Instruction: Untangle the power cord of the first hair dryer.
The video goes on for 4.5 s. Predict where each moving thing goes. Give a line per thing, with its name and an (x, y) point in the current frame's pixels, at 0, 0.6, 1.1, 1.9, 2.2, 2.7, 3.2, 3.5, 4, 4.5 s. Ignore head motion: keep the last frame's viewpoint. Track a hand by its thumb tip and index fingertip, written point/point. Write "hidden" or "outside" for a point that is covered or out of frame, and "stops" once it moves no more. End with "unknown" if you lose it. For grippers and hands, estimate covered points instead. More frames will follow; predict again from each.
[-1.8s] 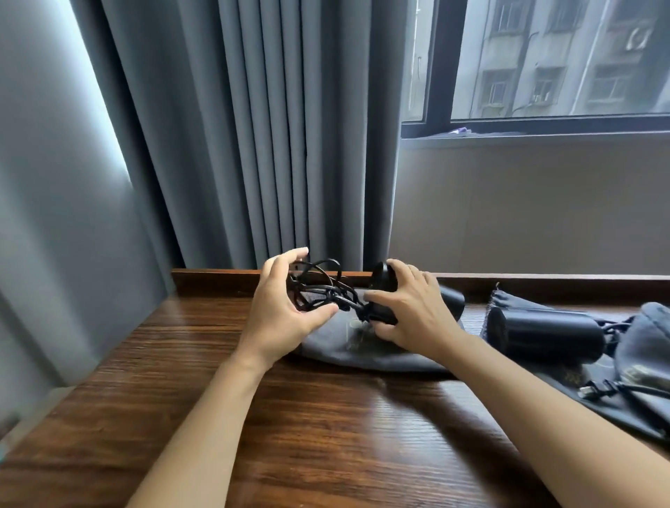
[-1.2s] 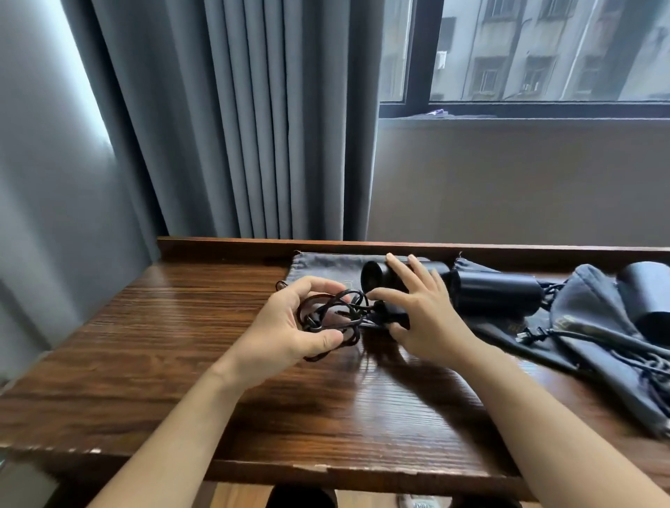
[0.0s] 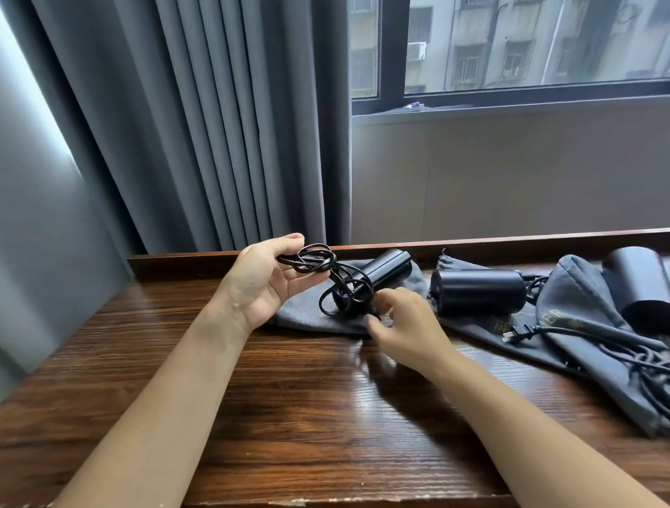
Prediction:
left hand: (304, 246)/(306, 240) (287, 287)/(299, 273) (278, 318)/(292, 296) (339, 308)/(341, 307) (341, 305)/(342, 305) (309, 282)/(311, 295) (297, 282)/(302, 296) (307, 283)/(307, 291) (340, 295)/(337, 301) (344, 308)/(341, 305)
right hand: (366, 318)/(369, 312) (376, 308)/(370, 309) (366, 328)/(360, 320) (364, 326)/(363, 318) (359, 289)/(381, 301) (371, 330)/(356, 297) (386, 326)/(364, 291) (383, 306)/(373, 297) (337, 329)/(334, 314) (336, 322)/(333, 321)

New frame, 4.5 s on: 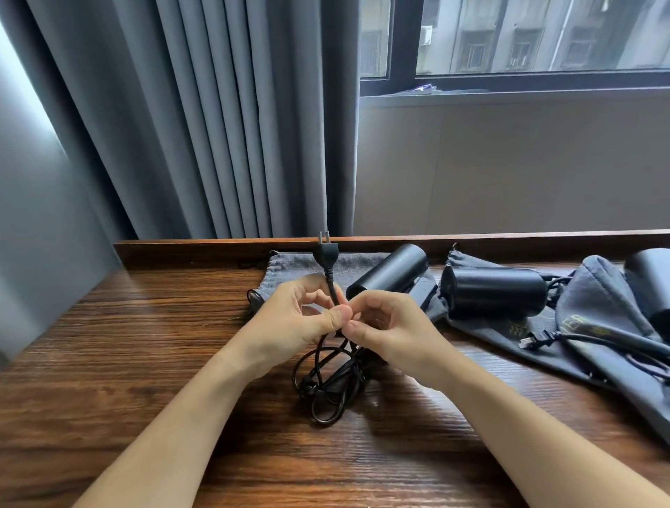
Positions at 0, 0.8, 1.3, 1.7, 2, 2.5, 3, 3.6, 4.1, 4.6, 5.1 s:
left hand: (350, 308)/(347, 304) (342, 299)/(338, 316) (327, 306)/(348, 305) (314, 298)/(321, 282) (324, 291)/(323, 278) (297, 262)/(319, 265) (279, 257)/(298, 252) (323, 290)/(321, 292) (340, 290)/(341, 284) (334, 295)/(328, 304) (331, 296)/(332, 312)
right hand: (341, 324)/(338, 322) (372, 279)/(371, 297) (358, 309)/(344, 305) (376, 294)/(350, 289) (346, 329)/(341, 300) (344, 327)/(354, 307) (345, 309)/(349, 316) (379, 280)/(369, 290) (361, 309)/(363, 319) (393, 323)/(383, 315) (390, 277)/(377, 295)

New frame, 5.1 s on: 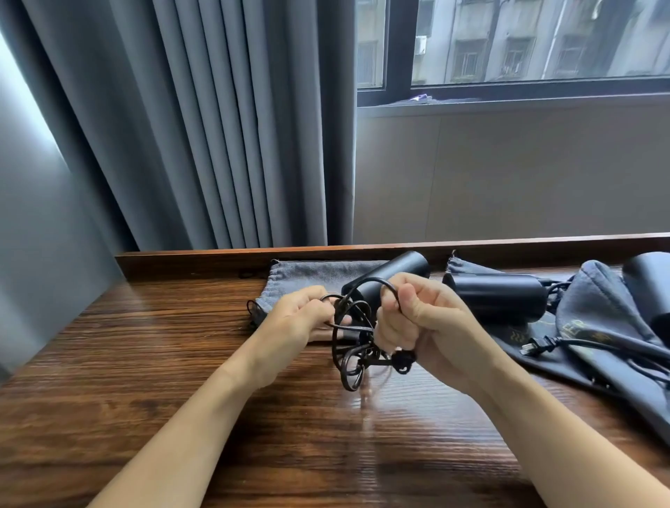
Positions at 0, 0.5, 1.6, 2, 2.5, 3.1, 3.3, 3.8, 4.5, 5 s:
left hand: (333, 306)/(334, 321) (326, 298)/(316, 308) (308, 279)/(315, 292) (324, 281)/(322, 267) (320, 328)/(320, 326) (319, 295)/(309, 304) (316, 297)/(306, 303) (337, 320)/(345, 309) (342, 318)/(338, 314) (334, 301)/(330, 305)
right hand: (391, 286)/(378, 304) (384, 282)/(369, 307) (402, 282)/(410, 285) (407, 277)/(421, 283) (392, 299)/(385, 295) (373, 310)/(373, 303) (370, 313)/(365, 313) (343, 321)/(343, 313) (441, 308)/(371, 265) (373, 326)/(371, 301)

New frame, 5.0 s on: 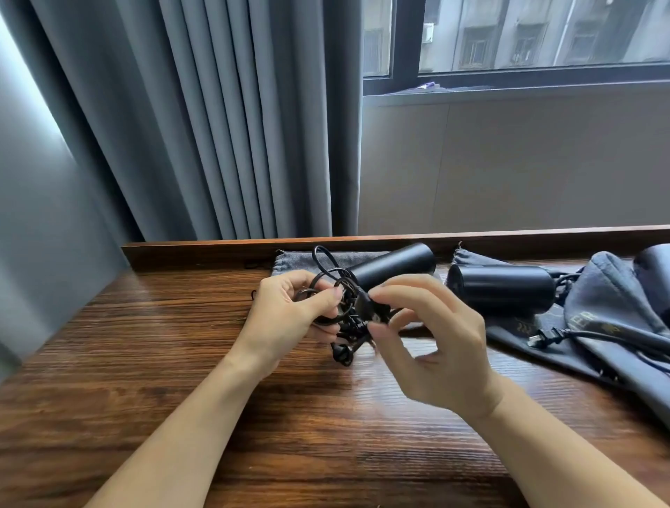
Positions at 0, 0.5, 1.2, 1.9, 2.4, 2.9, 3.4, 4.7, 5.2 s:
left hand: (339, 291)/(335, 295) (359, 327)/(365, 294) (305, 291)/(327, 281) (300, 273)/(313, 263) (291, 277)/(310, 264) (319, 294)/(327, 267) (318, 262)/(341, 268) (295, 260)/(329, 261) (344, 307)/(332, 282)
right hand: (379, 316)/(378, 290) (367, 310)/(367, 304) (388, 300)/(368, 299) (344, 330)/(342, 337) (408, 272)/(404, 268) (408, 273)/(396, 255) (389, 290)/(373, 285) (356, 277)/(363, 300) (343, 284)/(358, 299)

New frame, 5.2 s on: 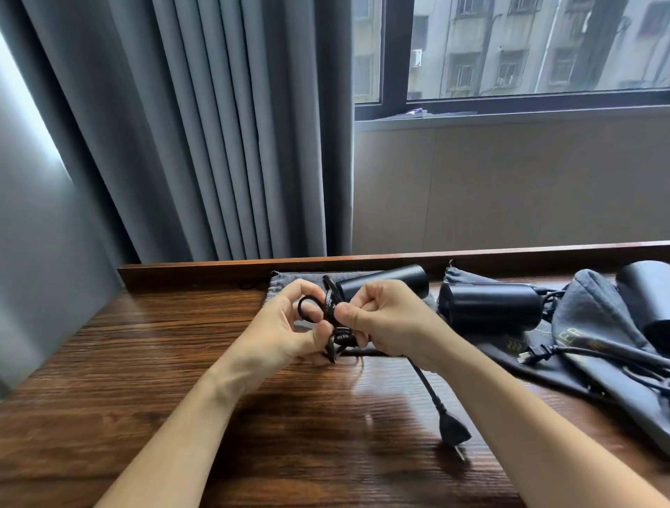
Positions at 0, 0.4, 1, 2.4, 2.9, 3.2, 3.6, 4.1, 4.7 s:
black hair dryer with power cord: (377, 281) (376, 286) (378, 282) (377, 292) (381, 293) (381, 291) (382, 293) (384, 298) (382, 298)
left hand: (338, 327)/(327, 302) (353, 358)/(332, 319) (341, 324)/(330, 323) (289, 311)/(295, 303) (300, 345)/(301, 354) (317, 348)/(317, 353) (318, 331)/(316, 331) (337, 325)/(329, 331) (338, 328)/(315, 338)
right hand: (337, 304)/(352, 319) (332, 323)/(351, 334) (353, 304)/(367, 331) (360, 331)/(348, 329) (348, 360)/(343, 347) (340, 359)/(353, 333) (361, 330)/(363, 341) (349, 329)/(356, 348) (342, 329)/(354, 356)

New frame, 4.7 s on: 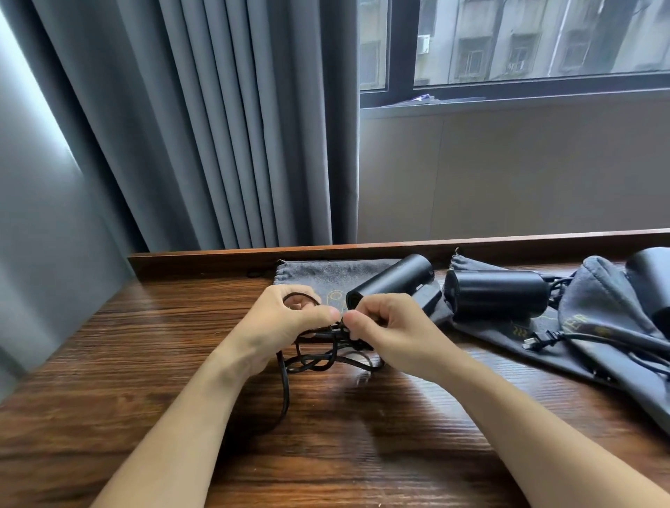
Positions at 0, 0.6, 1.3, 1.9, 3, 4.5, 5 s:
left hand: (343, 313)/(321, 323) (339, 337)/(318, 323) (306, 319)/(307, 299) (345, 319)/(305, 290) (316, 340)/(340, 304) (321, 317)/(320, 322) (334, 308)/(324, 307)
right hand: (347, 314)/(359, 340) (333, 331)/(351, 346) (358, 295)/(352, 321) (352, 311)/(358, 335) (364, 306)/(366, 326) (414, 252)/(416, 284) (395, 320)/(378, 309)

